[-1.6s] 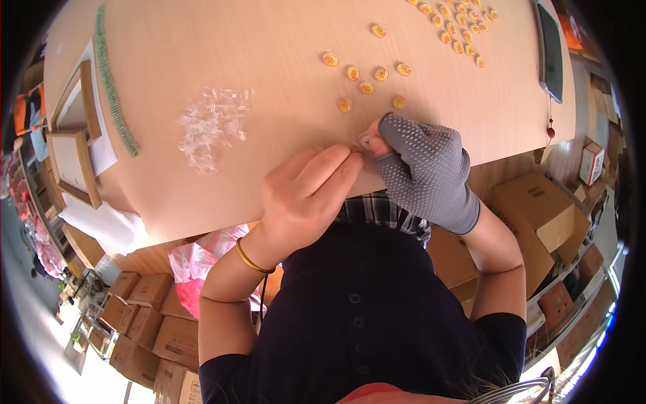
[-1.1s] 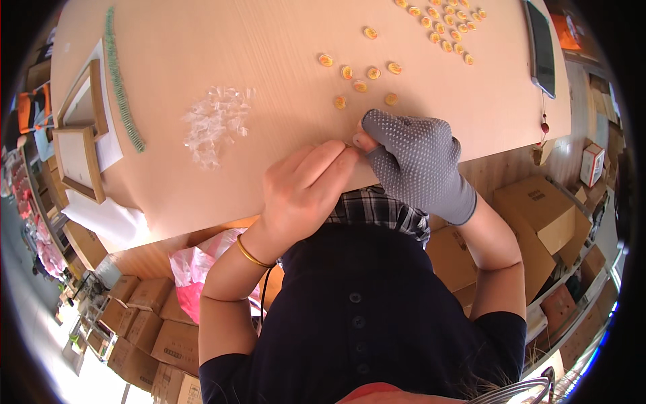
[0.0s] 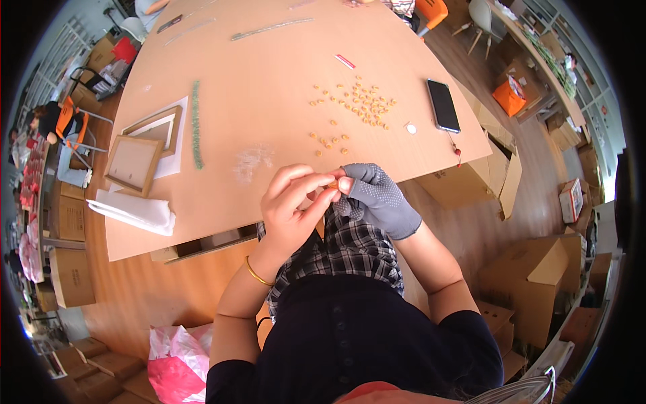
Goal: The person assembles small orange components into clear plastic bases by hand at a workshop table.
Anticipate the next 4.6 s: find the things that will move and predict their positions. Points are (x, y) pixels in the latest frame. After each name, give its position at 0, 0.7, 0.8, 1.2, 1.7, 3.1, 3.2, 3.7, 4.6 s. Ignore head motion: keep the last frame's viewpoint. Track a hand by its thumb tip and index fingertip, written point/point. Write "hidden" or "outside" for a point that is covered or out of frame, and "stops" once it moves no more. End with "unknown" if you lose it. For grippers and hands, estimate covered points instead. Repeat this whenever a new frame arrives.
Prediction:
small orange oval component: (332, 185) (320, 169) (319, 167) (313, 160) hidden (294, 171) (294, 174) hidden hidden
small orange oval component: (317, 153) (317, 153) (317, 153) (317, 153) (317, 153) (315, 162) (314, 163) (311, 170) hidden
left hand: (331, 187)/(329, 177) (311, 189)/(312, 188) (312, 185)/(312, 186) (284, 182)/(279, 178) (276, 184)/(274, 182) (307, 167)/(307, 162) (309, 169)/(306, 163) (302, 175)/(303, 173) (298, 180)/(297, 178)
right hand: (342, 179)/(323, 181) (329, 187)/(316, 190) (329, 186)/(317, 188) (326, 161)/(312, 165) (249, 120)/(252, 122) (323, 162)/(321, 157) (325, 167)/(323, 162) (318, 177)/(315, 165) (312, 184)/(305, 176)

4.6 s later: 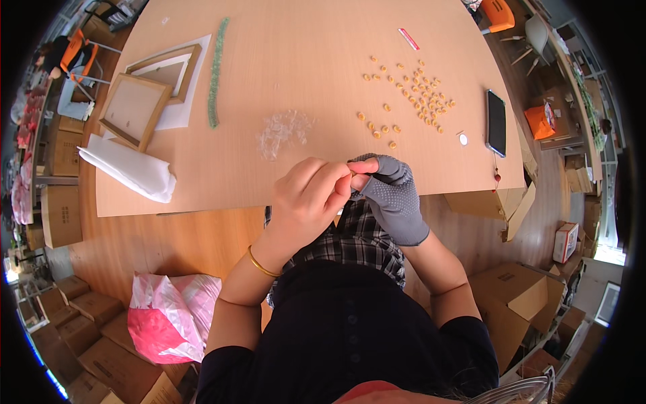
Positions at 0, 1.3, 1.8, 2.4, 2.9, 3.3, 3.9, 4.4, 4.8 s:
small orange oval component: hidden hidden (315, 163) (326, 153) (301, 113) (284, 86) stops
small orange oval component: hidden (307, 159) (317, 163) (326, 153) (303, 112) (288, 86) stops
small orange oval component: (360, 115) (360, 115) (360, 115) (360, 115) (360, 115) (360, 115) (360, 115) (354, 137) (349, 157)
left hand: (341, 172)/(343, 172) (306, 168)/(311, 141) (315, 170)/(317, 149) (267, 121)/(266, 115) (278, 125)/(285, 118) (269, 95)/(270, 87) (270, 123)/(268, 119) (336, 145)/(336, 138) (338, 158)/(338, 150)
right hand: (356, 180)/(349, 169) (316, 160)/(314, 152) (324, 164)/(317, 157) (334, 151)/(327, 146) (298, 80)/(297, 79) (298, 77)/(296, 75) (382, 126)/(381, 117) (351, 143)/(351, 135) (355, 159)/(348, 152)

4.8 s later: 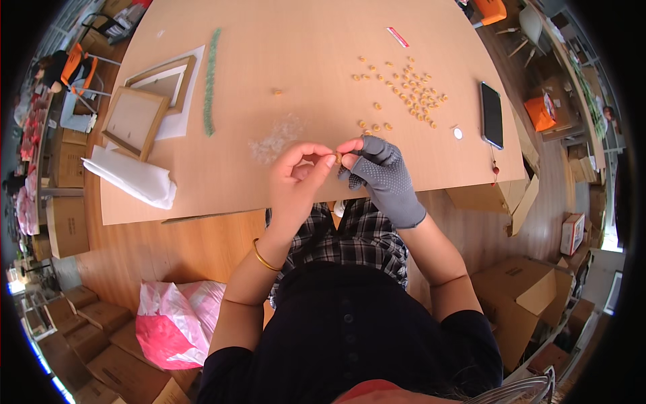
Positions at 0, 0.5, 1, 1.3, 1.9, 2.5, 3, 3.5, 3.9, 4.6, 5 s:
small orange oval component: (339, 158) (333, 157) (333, 167) hidden hidden hidden (334, 167) (300, 113) (282, 87) (274, 90) (274, 90)
left hand: (329, 159)/(329, 151) (327, 163)/(326, 158) (330, 169)/(325, 164) (333, 177)/(329, 170) (334, 183)/(328, 180) (328, 179)/(323, 177) (335, 169)/(330, 164) (305, 163)/(300, 161) (310, 167)/(305, 165) (298, 161)/(298, 155) (289, 159)/(289, 151)
right hand: (346, 158)/(339, 152) (340, 163)/(335, 151) (342, 164)/(337, 152) (342, 175)/(341, 164) (340, 184)/(339, 171) (339, 183)/(338, 170) (348, 170)/(344, 158) (325, 117)/(321, 116) (290, 84)/(288, 82) (373, 72)/(369, 67) (361, 84)/(358, 79)

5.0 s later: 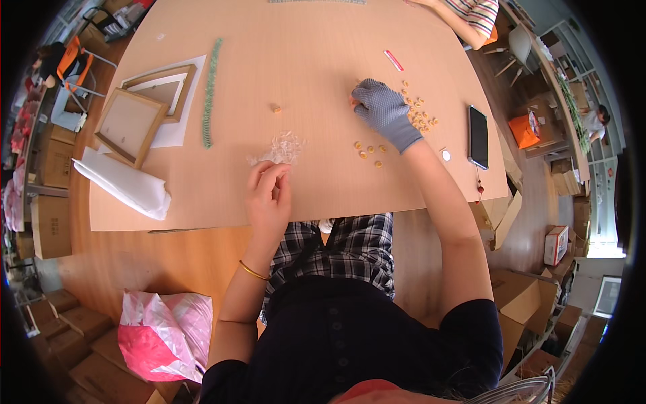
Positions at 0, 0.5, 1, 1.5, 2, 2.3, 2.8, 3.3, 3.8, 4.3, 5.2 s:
small orange oval component: (353, 101) (326, 164) (323, 178) (313, 157) (304, 139) (284, 97) (272, 103) (272, 103) (272, 103) hidden hidden
small orange oval component: (358, 81) (358, 81) (358, 81) (358, 81) (358, 81) (358, 81) (358, 81) (362, 84) (323, 135) (325, 181) hidden
left hand: (285, 176)/(286, 168) (317, 166)/(316, 157) (315, 171)/(314, 167) (309, 173)/(308, 170) (300, 185)/(296, 182) (300, 189)/(299, 186) (302, 190)/(301, 186) (283, 176)/(283, 169) (292, 168)/(292, 155) (320, 180)/(321, 173) (314, 175)/(307, 171)
right hand: (356, 105)/(353, 100) (334, 166)/(330, 158) (332, 173)/(324, 163) (325, 175)/(319, 166) (321, 135)/(314, 132) (293, 92)/(293, 92) (290, 95)/(287, 97) (367, 85)/(366, 84) (329, 138)/(325, 130) (330, 179)/(324, 170) (324, 179)/(317, 171)

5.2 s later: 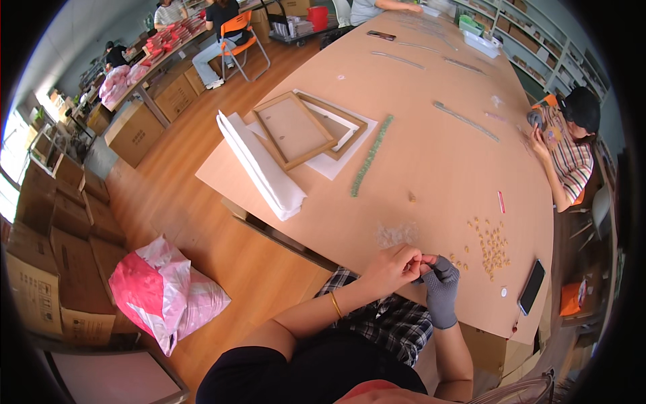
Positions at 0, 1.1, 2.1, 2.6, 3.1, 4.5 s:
small orange oval component: hidden hidden (464, 226) (434, 258) (429, 261) (410, 192)
left hand: (417, 262)/(416, 257) (399, 266)/(401, 261) (401, 245)/(402, 238) (429, 263)/(429, 257) (423, 261)/(423, 258) (399, 265)/(401, 260)
right hand: (420, 269)/(419, 261) (416, 194)/(414, 194) (463, 231)/(466, 226) (437, 260)/(437, 258) (432, 265)/(435, 260) (434, 191)/(432, 190)

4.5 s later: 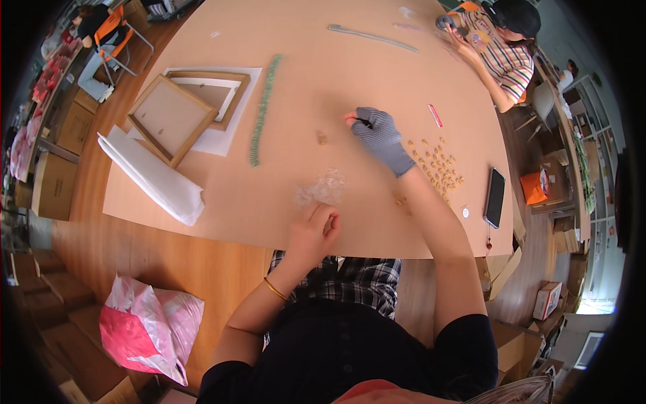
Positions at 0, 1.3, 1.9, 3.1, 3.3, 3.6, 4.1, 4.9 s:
small orange oval component: hidden (362, 198) (355, 198) (363, 198) (361, 200) (361, 207) (357, 209) (323, 128)
left hand: (335, 220)/(334, 215) (357, 201)/(356, 200) (347, 199)/(346, 203) (353, 204)/(355, 194) (356, 209)/(358, 201) (356, 211)/(355, 209) (349, 211)/(349, 210) (326, 208)/(326, 207)
right hand: (349, 124)/(346, 122) (368, 193)/(364, 188) (362, 194)/(361, 193) (373, 200)/(363, 190) (374, 201)/(364, 191) (372, 206)/(364, 198) (367, 210)/(358, 203) (326, 125)/(327, 124)

